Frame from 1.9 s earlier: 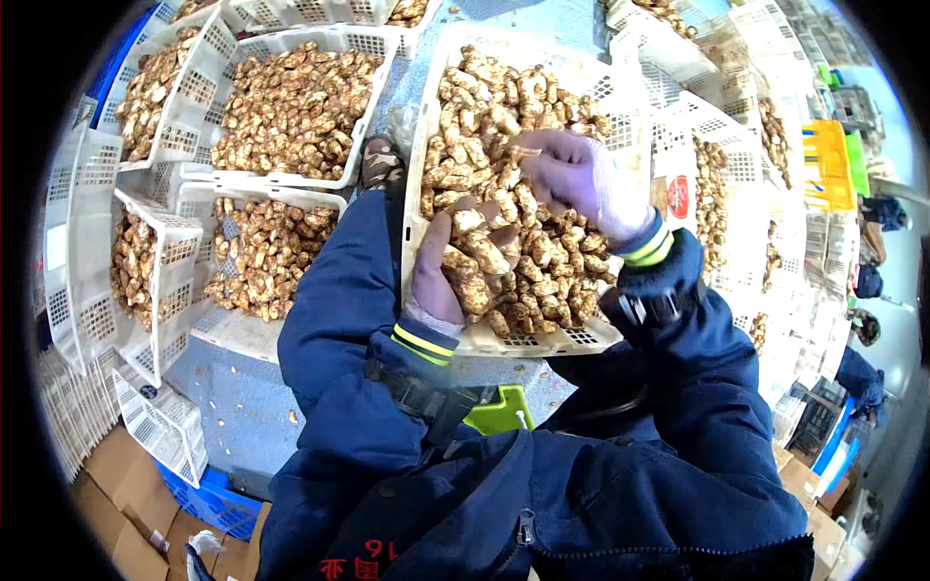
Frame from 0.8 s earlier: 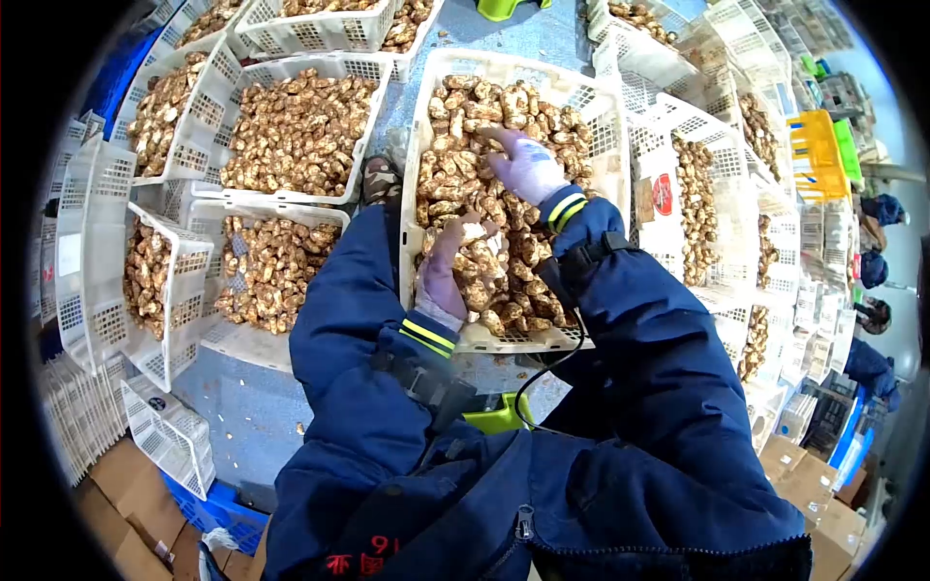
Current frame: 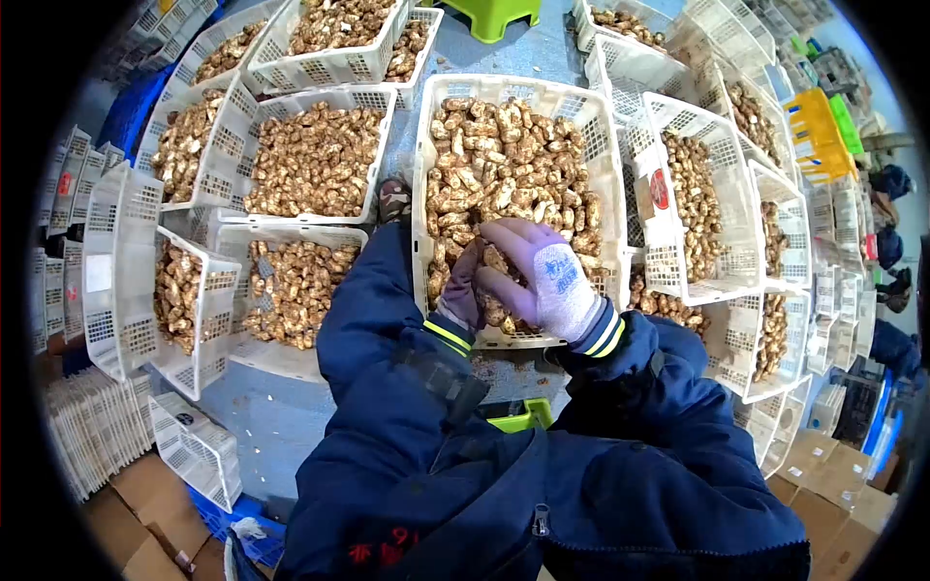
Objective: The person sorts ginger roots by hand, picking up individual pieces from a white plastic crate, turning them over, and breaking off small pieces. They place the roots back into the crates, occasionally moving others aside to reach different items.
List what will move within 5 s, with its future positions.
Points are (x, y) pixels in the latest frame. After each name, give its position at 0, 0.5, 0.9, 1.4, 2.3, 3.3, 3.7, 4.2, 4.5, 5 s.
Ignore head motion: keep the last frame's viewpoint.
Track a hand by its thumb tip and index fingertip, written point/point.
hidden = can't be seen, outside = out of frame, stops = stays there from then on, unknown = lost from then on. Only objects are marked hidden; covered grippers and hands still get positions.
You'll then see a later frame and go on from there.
handful of ginger roots: (497, 276) (334, 25) hidden hidden hidden hidden hidden hidden hidden hidden
thick ginger root: hidden hidden hidden hidden (513, 258) (481, 279) (396, 7) hidden hidden hidden
left hand: (463, 240)/(497, 237) (298, 20)/(314, 30) (443, 182)/(441, 173) (517, 199)/(499, 176) (503, 260)/(507, 235) (471, 248)/(483, 253) (381, 31)/(386, 49) (502, 266)/(499, 243) (517, 285)/(505, 283) (538, 315)/(538, 310)
right hand: (494, 271)/(494, 226) (569, 218)/(569, 194) (583, 238)/(579, 222) (616, 244)/(615, 231) (573, 279)/(571, 268) (592, 250)/(583, 236) (582, 259)/(576, 238) (574, 283)/(571, 263) (570, 297)/(572, 286) (531, 260)/(511, 238)

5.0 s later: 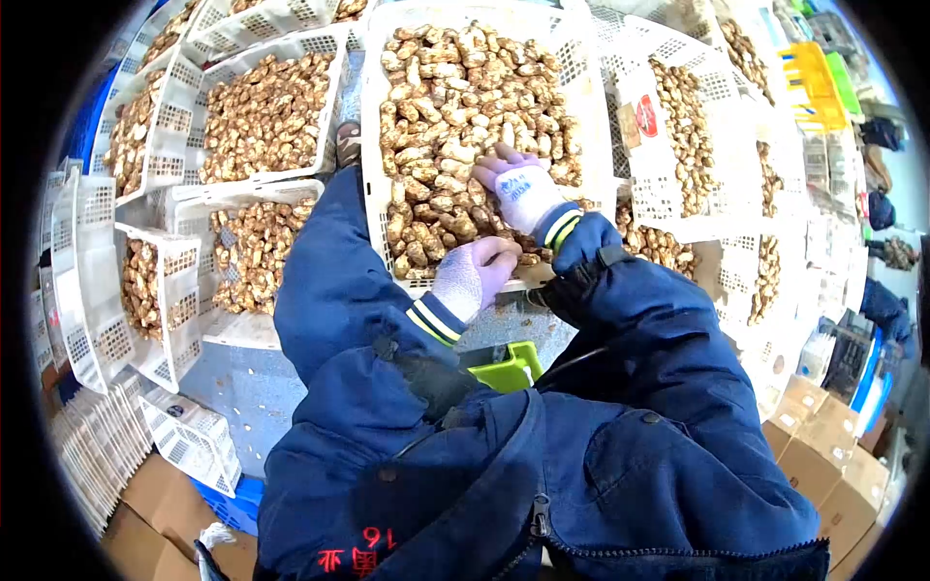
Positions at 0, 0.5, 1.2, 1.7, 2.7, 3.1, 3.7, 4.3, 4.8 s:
small bunch of ginger roots: hidden (491, 234) (462, 222) (440, 214) (428, 192) (434, 195) (475, 238) (488, 244) (498, 249)
left hand: (512, 256)/(513, 250) (487, 203)/(499, 196) (493, 198)/(492, 186) (426, 169)/(437, 166) (448, 180)/(448, 171) (454, 182)/(453, 172) (492, 202)/(505, 185) (521, 207)/(514, 179) (513, 210)/(517, 213)
right hand: (503, 193)/(478, 170) (516, 174)/(515, 156) (523, 175)/(528, 163) (432, 99)/(426, 78) (455, 141)/(454, 124) (458, 59)/(469, 36) (547, 198)/(522, 129) (545, 194)/(536, 166) (563, 174)/(549, 142)

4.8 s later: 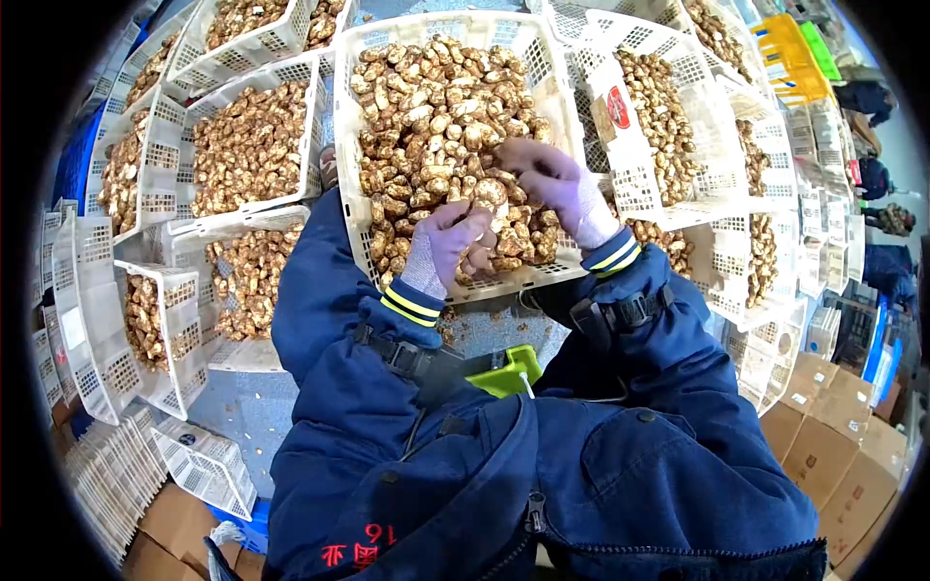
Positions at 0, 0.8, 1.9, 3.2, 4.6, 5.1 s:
pale ginger root: (490, 200) (455, 201) (501, 111) hidden hidden hidden
small bunch of ginger roots: (472, 256) (452, 243) hidden (291, 247) (251, 318) (148, 143)
left hand: (482, 217)/(488, 219) (446, 196)/(476, 189) (492, 147)/(483, 115) (273, 217)/(301, 207) (236, 302)/(246, 303) (128, 111)/(158, 102)
right hand: (528, 175)/(510, 146) (552, 159)/(542, 128) (557, 216)/(547, 206) (496, 215)/(482, 193) (487, 237)/(471, 219) (487, 239)/(471, 217)

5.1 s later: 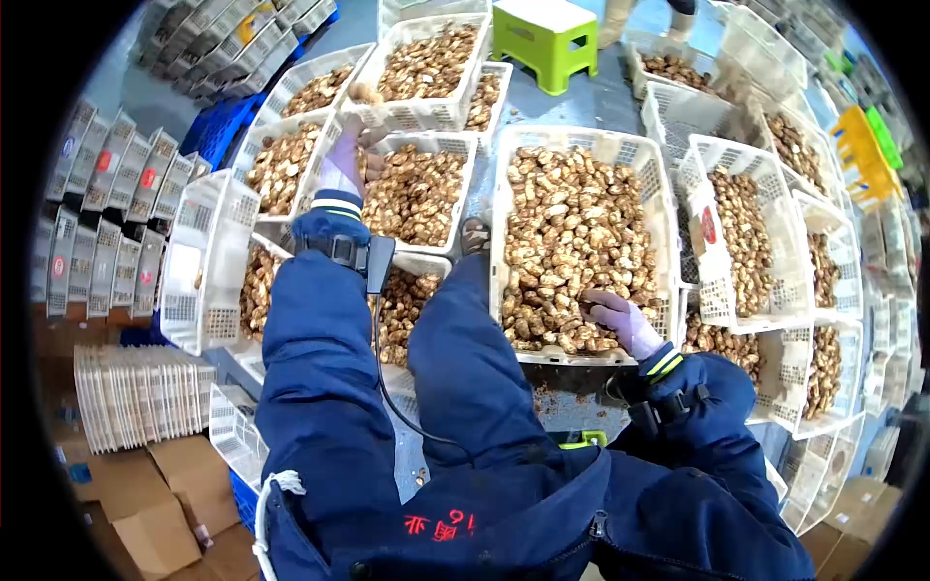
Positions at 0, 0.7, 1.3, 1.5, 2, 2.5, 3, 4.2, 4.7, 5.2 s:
small bunch of ginger roots: (363, 157) (533, 286) hidden hidden hidden hidden hidden hidden hidden hidden
handful of ginger roots: hidden hidden hidden hidden hidden hidden (583, 304) (594, 335) (591, 325) (587, 317)
left hand: (355, 124)/(375, 130) (528, 269)/(529, 249) (550, 275)/(549, 262) (566, 285)/(567, 272) (589, 292)/(582, 273) (581, 303)/(576, 282) (591, 297)/(596, 287) (597, 303)/(621, 307) (575, 284)/(614, 292) (575, 292)/(596, 284)
right hand: (597, 314)/(587, 297) (626, 329)/(620, 322) (640, 279)/(633, 260) (605, 299)/(595, 280) (670, 289)/(655, 274) (655, 305)/(653, 296) (631, 308)/(626, 298) (659, 285)/(648, 273) (656, 296)/(640, 278) (665, 293)/(656, 284)

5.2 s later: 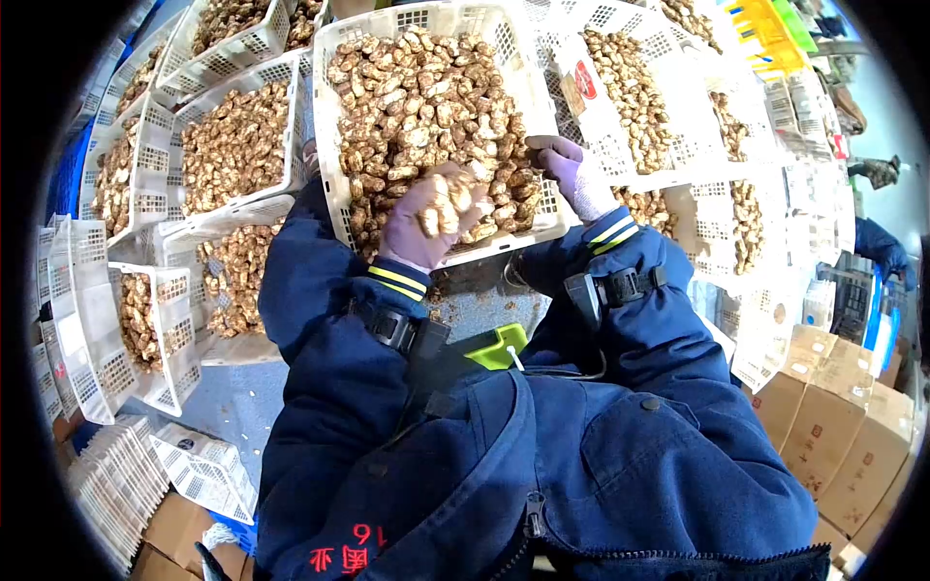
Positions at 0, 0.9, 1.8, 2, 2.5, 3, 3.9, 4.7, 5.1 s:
handful of ginger roots: hidden hidden hidden (433, 185) (435, 209) (436, 216) (457, 203) (455, 207) (454, 196)
long pale ginger root: hidden hidden hidden hidden hidden hidden hidden (496, 173) (468, 178)
left hand: (419, 179)/(446, 163) (460, 195)/(465, 196) (459, 184)/(454, 170) (451, 183)/(456, 176) (434, 186)/(446, 182) (438, 178)/(457, 172) (455, 189)/(469, 168) (459, 190)/(475, 167) (442, 189)/(466, 158)
right hand: (542, 155)/(528, 147) (506, 187)/(509, 189) (494, 175)/(502, 169) (494, 142)/(503, 131) (494, 195)/(489, 181) (496, 190)/(480, 161) (513, 176)/(508, 169) (508, 171)/(491, 152) (536, 142)/(518, 135)

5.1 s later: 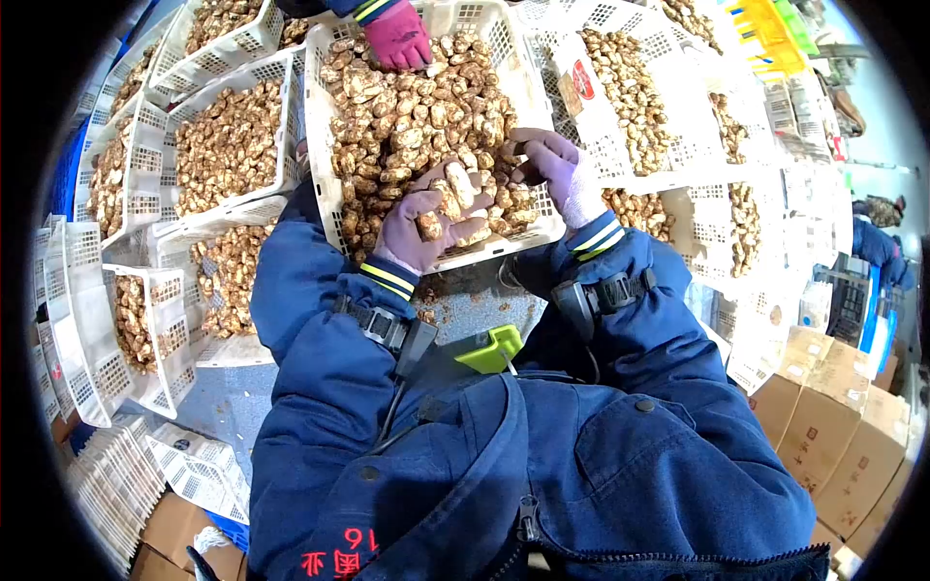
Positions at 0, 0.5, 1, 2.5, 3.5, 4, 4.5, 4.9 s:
handful of ginger roots: (446, 202) (303, 164) hidden hidden hidden hidden hidden hidden
left hand: (433, 195)/(459, 162) (314, 137)/(326, 123) (408, 187)/(409, 167) (425, 186)/(436, 191) (406, 184)/(426, 190) (389, 176)/(419, 159) (399, 170)/(420, 160) (388, 167)/(410, 157)
right hand: (531, 146)/(513, 138) (527, 165)/(517, 159) (486, 191)/(481, 172) (465, 179)/(468, 169) (428, 157)/(429, 149) (461, 114)/(457, 103) (451, 140)/(438, 119) (465, 122)/(478, 105)

